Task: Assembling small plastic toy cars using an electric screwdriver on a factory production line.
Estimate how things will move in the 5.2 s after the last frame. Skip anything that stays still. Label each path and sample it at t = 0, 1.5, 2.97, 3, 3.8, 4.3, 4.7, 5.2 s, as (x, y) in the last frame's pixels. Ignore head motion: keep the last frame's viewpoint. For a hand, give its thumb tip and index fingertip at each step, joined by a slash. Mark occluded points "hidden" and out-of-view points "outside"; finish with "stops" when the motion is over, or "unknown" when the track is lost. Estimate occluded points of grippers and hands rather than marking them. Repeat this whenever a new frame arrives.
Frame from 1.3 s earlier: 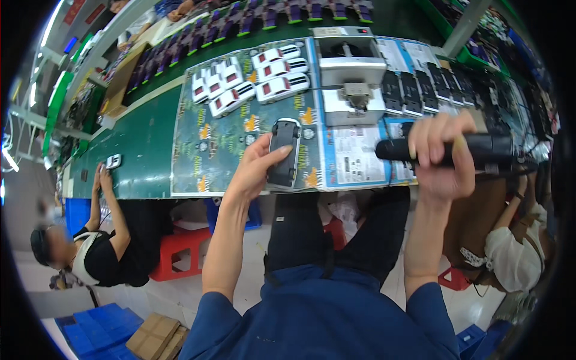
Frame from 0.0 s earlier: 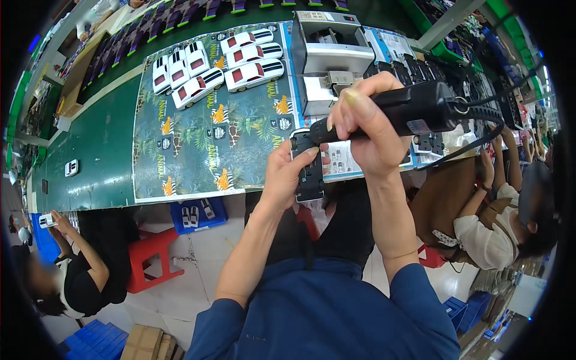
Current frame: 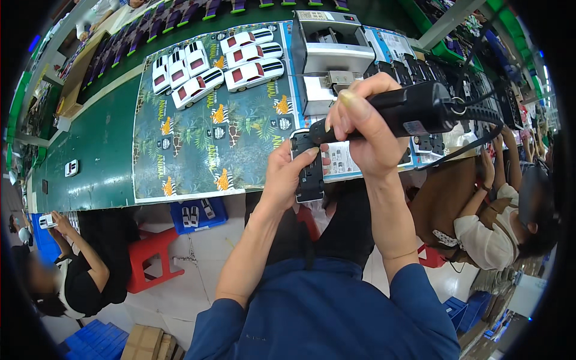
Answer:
black electric screwdriver: (392, 112) (390, 60) (386, 151) (385, 151) (413, 190) (393, 186) (462, 220) (492, 225)
white toy car with black chassis: (307, 166) (294, 163) (292, 158) (291, 158) (225, 144) (73, 170) stops
left hand: (315, 150)/(317, 141) (299, 162)/(291, 130) (294, 148)/(293, 133) (294, 148)/(294, 133) (269, 167)/(253, 120) (192, 195)/(160, 168) (337, 145)/(336, 134) (400, 142)/(378, 124)
right hand: (342, 102)/(353, 102) (345, 43)/(353, 55) (325, 177)/(337, 165) (325, 181)/(337, 168) (435, 211)/(419, 178) (425, 194)/(405, 171) (463, 258)/(457, 227) (483, 264)/(483, 231)

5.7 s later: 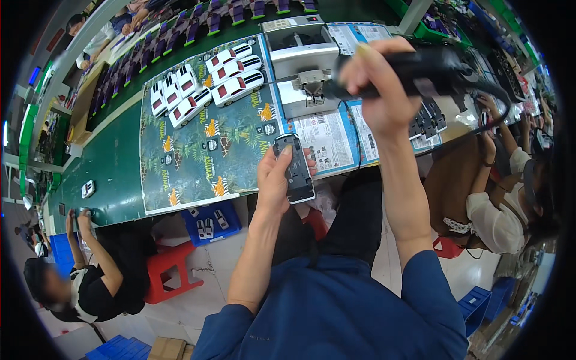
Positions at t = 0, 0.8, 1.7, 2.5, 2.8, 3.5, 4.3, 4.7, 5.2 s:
black electric screwdriver: (400, 75) (371, 84) (357, 110) (340, 116) (369, 79) (360, 78) (322, 163) (312, 156) (317, 167)
white toy car with black chassis: (294, 167) (294, 169) (296, 171) (295, 169) (275, 160) (277, 153) (268, 156) (271, 156) (279, 153)
left hand: (288, 149)/(296, 146) (301, 157)/(285, 130) (305, 162)/(303, 143) (307, 159)/(303, 143) (278, 155)/(280, 136) (293, 156)/(290, 133) (284, 159)/(277, 137) (286, 159)/(280, 137) (295, 149)/(290, 132)
right hand: (361, 60)/(368, 55) (351, 65)/(350, 69) (310, 111)/(321, 109) (283, 137)/(302, 131) (365, 63)/(356, 69) (367, 41)/(355, 47) (338, 155)/(326, 147) (306, 152)/(302, 148) (331, 195)/(324, 164)

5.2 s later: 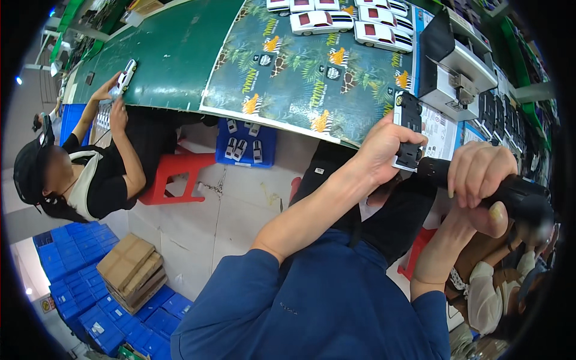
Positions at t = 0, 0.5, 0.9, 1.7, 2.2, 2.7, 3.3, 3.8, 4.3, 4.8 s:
black electric screwdriver: (486, 187) (504, 208) (500, 199) (525, 268) (526, 270) (544, 188) (542, 165) (541, 167) (517, 160) (504, 158)
white toy car with black chassis: (408, 130) (389, 96) (192, 49) hidden hidden hidden hidden hidden hidden hidden
white toy car with black chassis: hidden hidden hidden (493, 167) (488, 165) (433, 137) (414, 127) (410, 125) (165, 104) (156, 112)
left hand: (422, 137)/(419, 116) (404, 141)/(398, 81) (233, 82)/(220, 36) (496, 163)/(482, 145) (489, 172)/(482, 152) (416, 141)/(439, 126) (406, 134)/(419, 118) (402, 131)/(414, 114) (178, 101)/(164, 98) (166, 108)/(154, 106)
right hand: (486, 220)/(490, 188) (514, 243)/(514, 211) (509, 222)/(506, 196) (513, 292)/(524, 270) (516, 294)/(527, 271) unknown

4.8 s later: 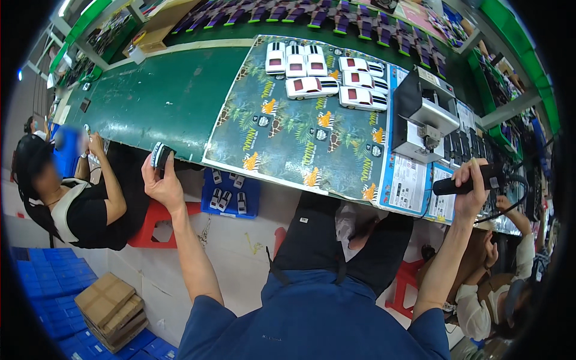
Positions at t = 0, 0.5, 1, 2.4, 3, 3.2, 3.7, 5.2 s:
black electric screwdriver: (468, 182) (467, 185) (465, 180) (465, 177) (467, 179) (468, 182) (468, 171) (471, 153)
white toy car with black chassis: (161, 157) (169, 161) (142, 176) (127, 189) (127, 189) (134, 187) (212, 135) (357, 169)
left hand: (169, 155)/(158, 151) (180, 157)/(167, 154) (152, 173)/(145, 174) (136, 186)/(132, 187) (136, 186)/(131, 185) (143, 186)/(139, 187) (210, 140)/(199, 127) (340, 179)/(357, 163)
right hand: (474, 165)/(473, 165) (476, 169)/(474, 167) (474, 165)/(473, 164) (475, 162)/(473, 163) (475, 164)/(474, 165) (478, 169)/(477, 165) (451, 179)/(459, 165) (465, 229)/(471, 226)

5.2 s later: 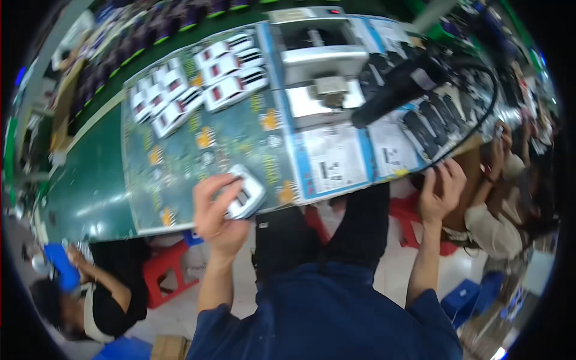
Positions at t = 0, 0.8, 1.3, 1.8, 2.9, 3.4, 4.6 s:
white toy car with black chassis: (241, 192) (230, 200) (232, 206) (224, 224) (225, 257) (220, 222) hidden
white toy car with black chassis: (419, 133) (409, 128) (409, 140) (408, 134) hidden hidden (400, 144)
left hand: (238, 203)/(240, 185) (231, 204)/(224, 191) (229, 212)/(222, 198) (234, 226)/(216, 213) (225, 253)/(225, 249) (219, 217)/(220, 220) (213, 240)/(210, 236)
right hand: (433, 169)/(440, 164) (412, 145)/(419, 136) (417, 155)/(424, 146) (400, 153)/(409, 145) (223, 243)/(215, 237) (206, 236)/(181, 204) (283, 251)/(283, 246)

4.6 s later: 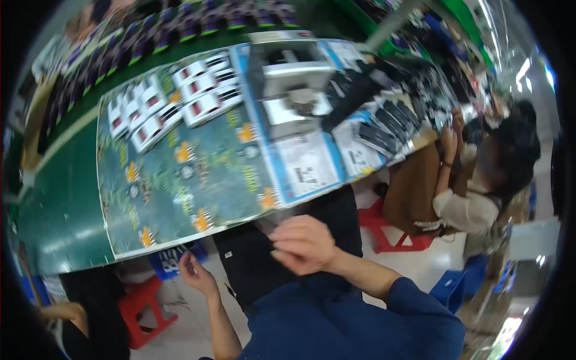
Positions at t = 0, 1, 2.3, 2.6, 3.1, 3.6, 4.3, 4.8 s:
black electric screwdriver: (358, 94) (358, 94) (389, 72) (369, 70) (375, 71) (357, 65) (347, 126) (338, 147)
white toy car with black chassis: (376, 139) (379, 158) (269, 186) (272, 183) (275, 184) (272, 184) (273, 186) (276, 196)
left hand: (193, 257)/(190, 254) (353, 159)/(341, 145) (275, 175)/(267, 154) (274, 173)/(271, 161) (275, 173)/(268, 164) (273, 172)/(269, 161) (277, 170)/(277, 160) (284, 179)/(282, 169)
right hand: (277, 251)/(279, 244) (384, 175)/(384, 168) (351, 49)/(354, 49) (329, 60)/(332, 58) (341, 56)/(339, 58) (316, 50)/(323, 67) (303, 125)/(312, 121) (300, 159)/(312, 151)

